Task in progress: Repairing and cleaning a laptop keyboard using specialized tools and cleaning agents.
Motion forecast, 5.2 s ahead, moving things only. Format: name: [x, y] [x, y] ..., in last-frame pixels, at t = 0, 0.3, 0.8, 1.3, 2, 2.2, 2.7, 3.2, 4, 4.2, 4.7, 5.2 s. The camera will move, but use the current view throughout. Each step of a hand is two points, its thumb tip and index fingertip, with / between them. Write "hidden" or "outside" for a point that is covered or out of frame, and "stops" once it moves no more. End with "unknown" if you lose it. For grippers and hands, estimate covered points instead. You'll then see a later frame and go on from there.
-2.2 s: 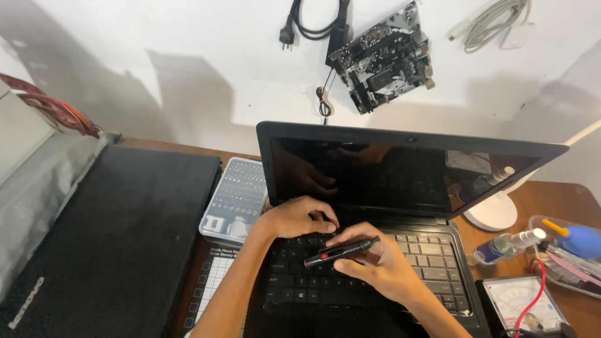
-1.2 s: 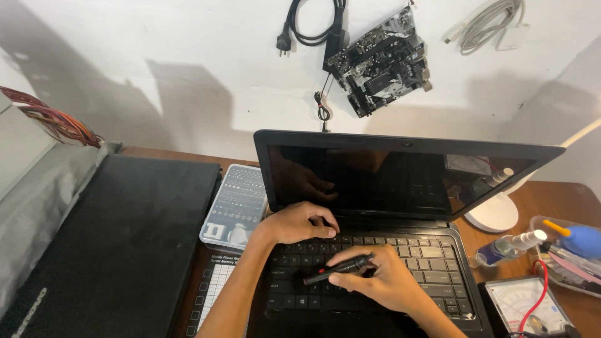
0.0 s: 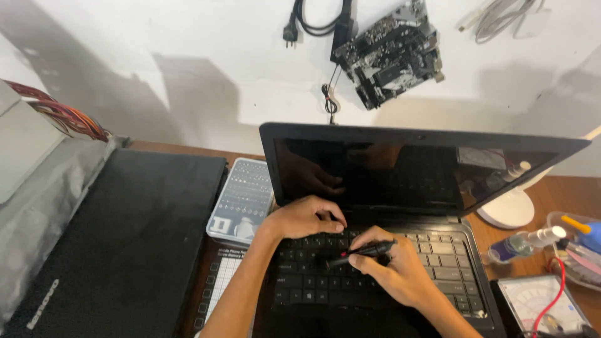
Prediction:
black pen-style cleaning brush with red slider: [357, 253] [363, 250] [355, 261] [373, 245] [382, 241] [376, 238] [379, 243] [371, 254] [370, 256] [374, 250] [355, 255] [362, 270]
right hand: [349, 256]/[352, 255] [354, 248]/[357, 256] [345, 261]/[348, 261] [362, 240]/[365, 244] [372, 233]/[371, 237] [364, 235]/[366, 233] [367, 234]/[369, 237] [356, 247]/[354, 255] [352, 251]/[353, 253] [361, 238]/[358, 246] [346, 268]/[351, 248] [350, 271]/[354, 268]

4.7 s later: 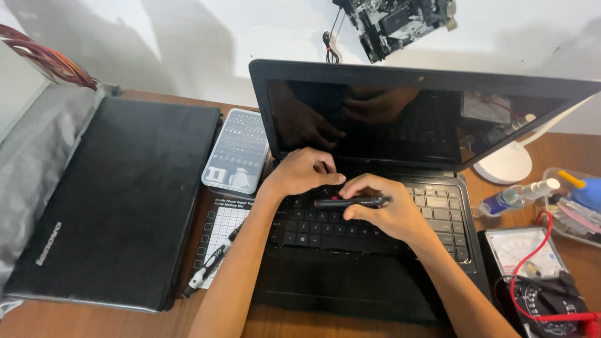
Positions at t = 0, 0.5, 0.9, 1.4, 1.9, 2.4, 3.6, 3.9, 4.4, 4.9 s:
black pen-style cleaning brush with red slider: [347, 203] [353, 217] [347, 200] [351, 214] [356, 214] [338, 209] [354, 193] [344, 197] [366, 191] [359, 190]
left hand: [347, 181]/[338, 178] [345, 180]/[337, 177] [346, 180]/[337, 177] [345, 180]/[338, 179] [345, 181]/[338, 179] [343, 178]/[338, 178] [340, 155]/[337, 175] [332, 138]/[337, 177] stops
right hand: [337, 214]/[343, 197] [341, 218]/[345, 215] [339, 209]/[344, 200] [343, 215]/[353, 214] [347, 213]/[358, 214] [330, 220]/[333, 206] [348, 204]/[342, 185] [343, 206]/[334, 190] [358, 190]/[367, 178] [352, 188]/[347, 184]

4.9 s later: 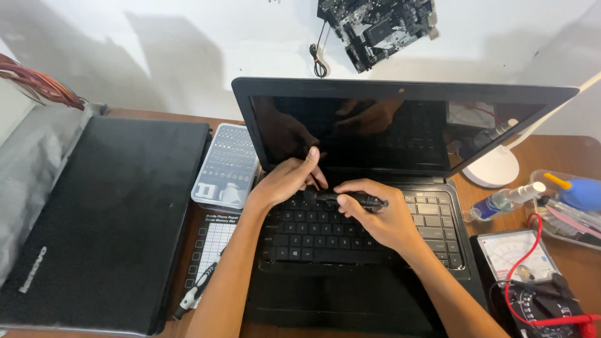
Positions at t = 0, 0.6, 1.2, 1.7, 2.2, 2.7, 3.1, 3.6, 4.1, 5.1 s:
black pen-style cleaning brush with red slider: [348, 199] [349, 204] [365, 199] [360, 201] [361, 197] [352, 198] [355, 206] [370, 200] [378, 195] [370, 201]
left hand: [320, 145]/[330, 185] [317, 144]/[329, 186] [331, 169]/[328, 185] [333, 170]/[328, 185] [332, 171]/[327, 187] [330, 167]/[329, 186] [331, 169]/[329, 186] stops
right hand: [342, 197]/[337, 194] [349, 192]/[339, 199] [368, 175]/[359, 195] [361, 180]/[354, 198] [365, 180]/[357, 194] [344, 191]/[343, 195] [344, 193]/[341, 202] [367, 175]/[362, 195] [376, 167]/[376, 195] [366, 176]/[366, 202]

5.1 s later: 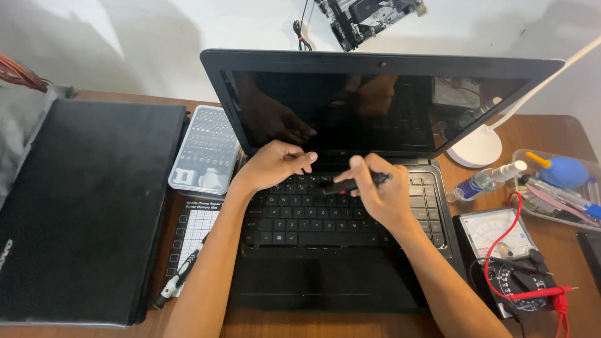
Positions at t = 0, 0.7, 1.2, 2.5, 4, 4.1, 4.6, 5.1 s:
black pen-style cleaning brush with red slider: [354, 184] [363, 177] [358, 179] [356, 184] [343, 196] [338, 193] [339, 201] [341, 200]
left hand: [315, 157]/[312, 171] [318, 184]/[314, 172] [317, 182]/[313, 170] [318, 165]/[315, 170] [317, 180]/[314, 173] stops
right hand: [350, 158]/[350, 184] [332, 169]/[344, 170] [331, 178]/[350, 182] [322, 181]/[335, 181] [314, 208]/[322, 198] [313, 211]/[326, 193] [322, 204]/[333, 206] [326, 196]/[338, 203]

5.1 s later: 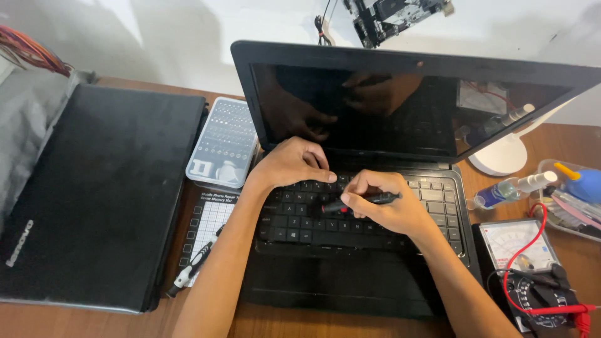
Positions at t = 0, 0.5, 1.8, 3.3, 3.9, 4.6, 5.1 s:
black pen-style cleaning brush with red slider: [360, 202] [359, 197] [336, 197] [333, 199] [334, 193] [340, 206] [338, 212]
left hand: [335, 179]/[331, 171] [336, 180]/[330, 172] [336, 177]/[331, 171] [336, 177]/[331, 171] [337, 164]/[332, 170] [334, 157]/[330, 170] [336, 164]/[332, 171]
right hand: [345, 197]/[356, 205] [344, 195]/[348, 189] [328, 207]/[323, 187] [325, 208]/[320, 190] [326, 200]/[322, 183] [328, 208]/[322, 196] [328, 215]/[322, 203]

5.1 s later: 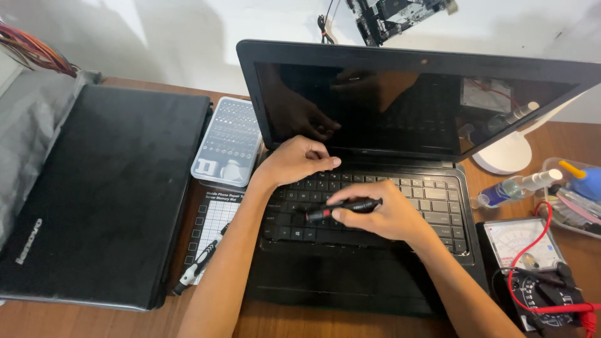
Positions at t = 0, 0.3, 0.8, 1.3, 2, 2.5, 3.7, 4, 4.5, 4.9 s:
black pen-style cleaning brush with red slider: [342, 209] [343, 206] [364, 189] [381, 175] [390, 180] [383, 186] [381, 189] [383, 183] stops
right hand: [332, 213]/[326, 200] [331, 206]/[331, 202] [350, 183]/[357, 186] [376, 153]/[365, 161] [371, 171]/[373, 178] [361, 176]/[362, 190] [358, 177]/[366, 196] [361, 170]/[367, 181] [360, 173]/[365, 189] [353, 175]/[364, 187]

